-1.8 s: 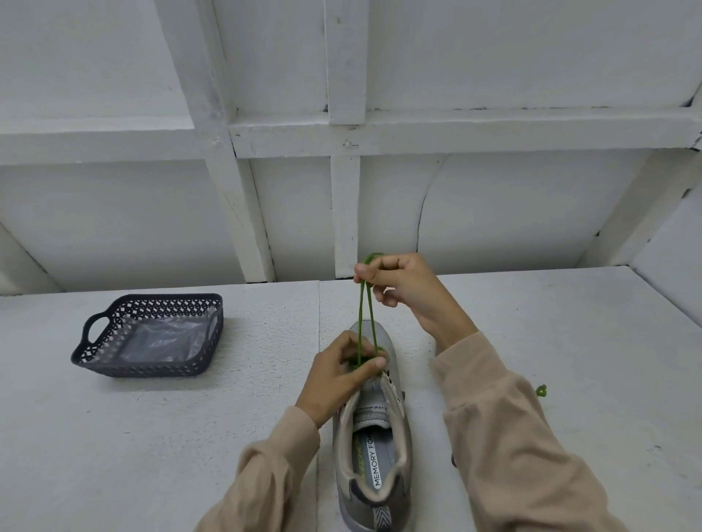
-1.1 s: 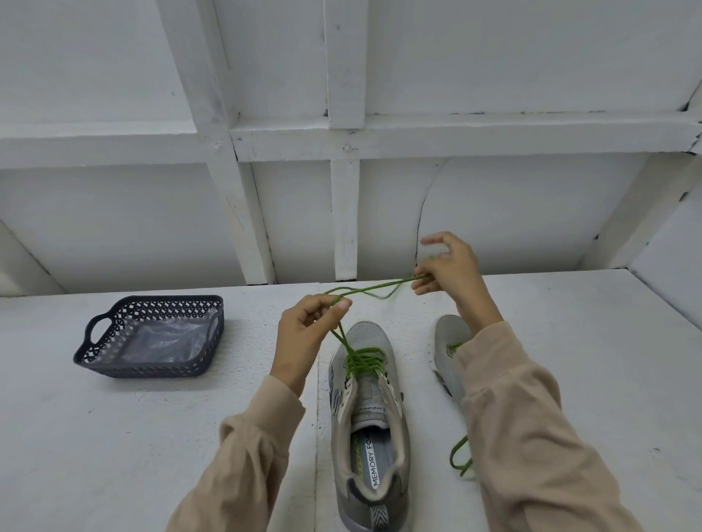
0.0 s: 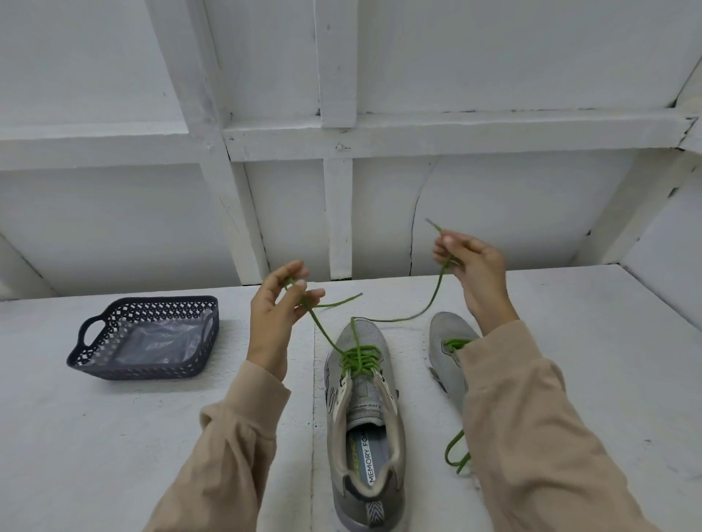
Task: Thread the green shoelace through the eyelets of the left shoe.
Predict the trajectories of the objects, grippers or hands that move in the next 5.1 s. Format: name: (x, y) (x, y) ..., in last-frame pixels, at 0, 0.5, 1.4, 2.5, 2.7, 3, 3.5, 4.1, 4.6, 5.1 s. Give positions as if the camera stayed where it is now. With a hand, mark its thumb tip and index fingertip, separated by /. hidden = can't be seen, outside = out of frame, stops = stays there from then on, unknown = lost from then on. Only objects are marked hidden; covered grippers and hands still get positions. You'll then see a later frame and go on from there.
left hand: (302, 282)/(302, 264) (317, 278)/(322, 260) (195, 267)/(172, 259) (334, 368)/(338, 370) (338, 375)/(342, 375) (338, 380)/(341, 380) (346, 380)/(346, 380) (356, 378)/(344, 383) (363, 383)/(364, 378) (365, 401)/(356, 363)
right hand: (443, 241)/(440, 236) (326, 297)/(328, 299) (397, 330)/(410, 337) (385, 362)/(382, 363) (383, 375)/(382, 374) (393, 373)/(390, 375) (391, 374)/(393, 377) (391, 375)/(389, 379) (382, 376)/(381, 380) (382, 369)/(379, 368)

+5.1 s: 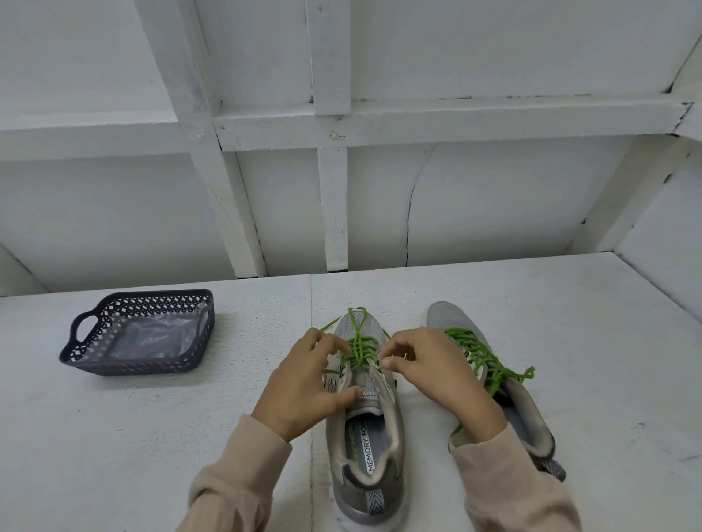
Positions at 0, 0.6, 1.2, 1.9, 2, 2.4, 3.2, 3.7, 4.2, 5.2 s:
green shoelace: (361, 347) (357, 343) (359, 343) (357, 342) (357, 343) (356, 332) (349, 330) (352, 336) stops
left hand: (363, 391)/(353, 353) (356, 383)/(356, 368) (354, 366)/(356, 362) (359, 372)/(345, 356) (365, 376)/(345, 357) (373, 376)/(375, 348) (360, 344)/(370, 355) (359, 347)/(371, 359) stops
right hand: (380, 359)/(377, 359) (352, 376)/(358, 360) (368, 366)/(358, 364) (358, 373)/(353, 356) (359, 373)/(354, 361) (359, 365)/(354, 359) (345, 258)/(343, 251) (367, 279)/(355, 278) (382, 326)/(367, 321) (348, 316)/(368, 342)

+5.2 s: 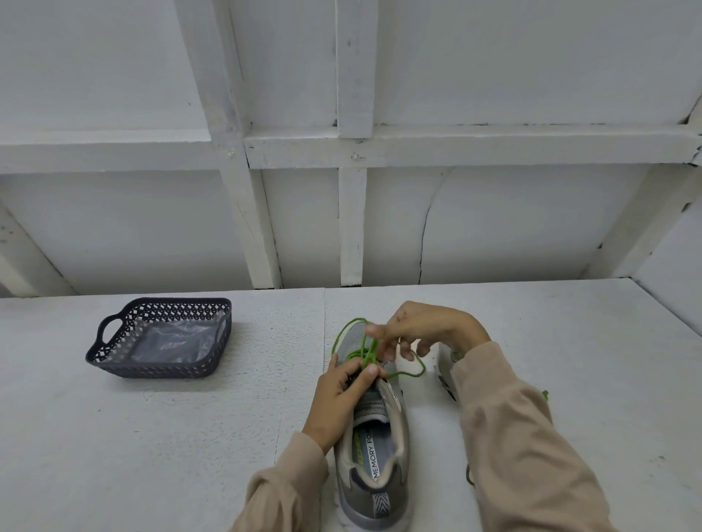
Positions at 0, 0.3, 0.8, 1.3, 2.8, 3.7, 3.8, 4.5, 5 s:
green shoelace: (367, 352) (365, 350) (366, 334) (370, 350) (363, 334) (364, 347) (363, 348) (367, 356) (366, 356)
left hand: (377, 361)/(388, 374) (381, 363)/(385, 369) (380, 368)/(379, 376) (384, 366)/(384, 374) (382, 379)/(382, 356) (367, 301)/(364, 287) (363, 298)/(362, 289) (298, 235)/(309, 234) (309, 219)/(311, 217)
right hand: (363, 330)/(381, 357) (353, 341)/(367, 342) (365, 210)/(368, 215) (357, 317)/(384, 342) (341, 234)/(346, 242) (372, 241)/(385, 250) (376, 243)/(388, 253) (464, 202)/(460, 204) (346, 265)/(339, 266)

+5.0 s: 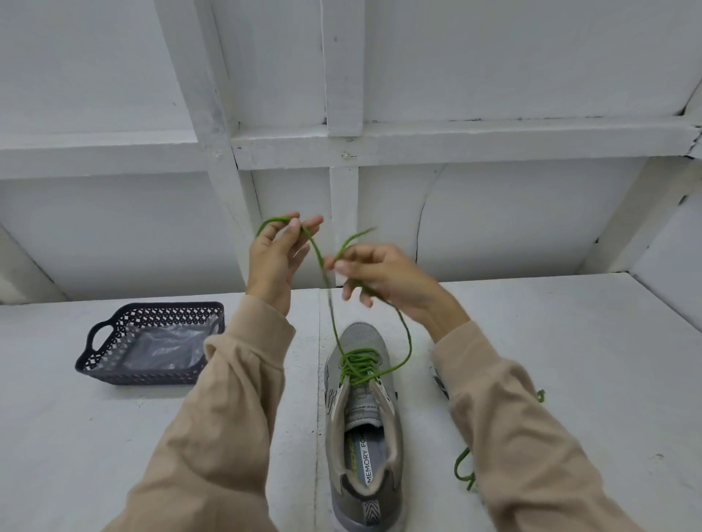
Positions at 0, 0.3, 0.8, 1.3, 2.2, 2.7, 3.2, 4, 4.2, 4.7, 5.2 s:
left hand: (298, 221)/(300, 219) (302, 236)/(305, 231) (233, 251)/(244, 239) (342, 264)/(359, 275) (319, 361)/(348, 346) (331, 390)/(336, 381) (338, 388)/(345, 388) (342, 389)/(351, 374) (345, 389)/(340, 369) (372, 397)/(362, 385) (375, 391)/(371, 391)
right hand: (337, 268)/(330, 269) (322, 280)/(317, 283) (401, 281)/(398, 287) (362, 284)/(361, 296) (392, 354)/(386, 359) (386, 389)/(385, 388) (384, 382)/(374, 383) (388, 384)/(376, 377) (386, 381)/(376, 371) (389, 383)/(384, 375) (394, 383)/(385, 380)

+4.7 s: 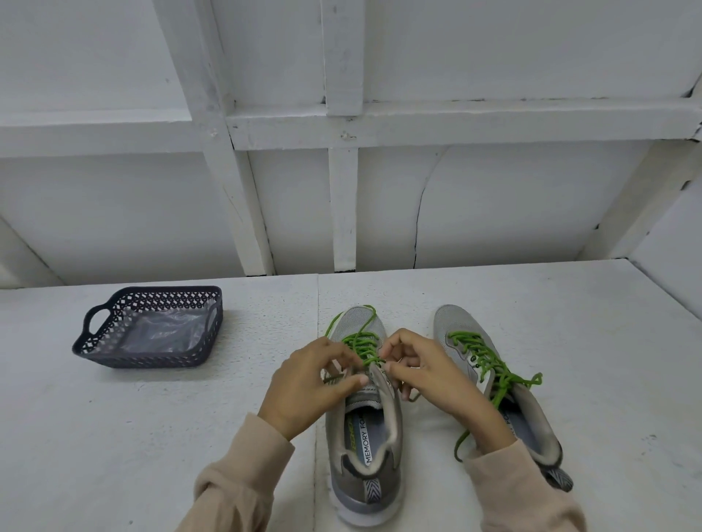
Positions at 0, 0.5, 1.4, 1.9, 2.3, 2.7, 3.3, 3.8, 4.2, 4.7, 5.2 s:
green shoelace: (361, 346) (362, 344) (360, 342) (357, 343) (361, 342) (361, 342) (361, 340) (351, 358) (355, 346) (360, 340) (357, 326)
left hand: (371, 378)/(361, 367) (374, 373)/(370, 374) (350, 384)/(360, 373) (364, 380)/(358, 373) (368, 370)/(362, 364) (362, 384)/(350, 353) (363, 383)/(359, 350) (378, 386)/(371, 342) (388, 373)/(379, 357) (390, 382)/(381, 366) (386, 353)/(394, 350)
right hand: (387, 366)/(383, 358) (393, 366)/(384, 363) (368, 365)/(359, 358) (361, 377)/(365, 373) (364, 373)/(368, 363) (359, 376)/(353, 360) (355, 369)/(352, 363) (358, 364)/(352, 364) (363, 360)/(353, 359) (357, 263)/(355, 265) (358, 188)/(354, 180)

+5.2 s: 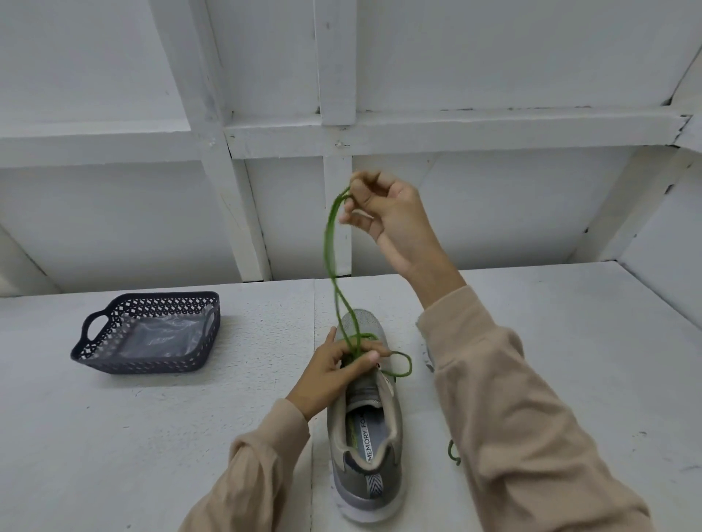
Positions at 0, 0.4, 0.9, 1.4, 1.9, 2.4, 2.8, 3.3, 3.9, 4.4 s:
green shoelace: (351, 327) (356, 339) (353, 346) (352, 323) (359, 311) (359, 307) (352, 322) (348, 336) (351, 340) (353, 342)
left hand: (380, 353)/(388, 351) (371, 340)/(388, 357) (382, 362)/(389, 360) (383, 372)/(383, 354) (382, 371)/(383, 356) (370, 328)/(351, 326) (352, 254)/(357, 244) (341, 232)/(347, 223) (330, 240)/(339, 232) (322, 257)/(332, 252)
right hand: (351, 193)/(347, 185) (354, 327)/(382, 344) (343, 326)/(351, 328) (335, 252)/(338, 258) (353, 198)/(354, 207) (354, 201)/(355, 198) (361, 195)/(353, 201) (381, 202)/(378, 209) (384, 224)/(392, 218) (427, 210)/(438, 199)

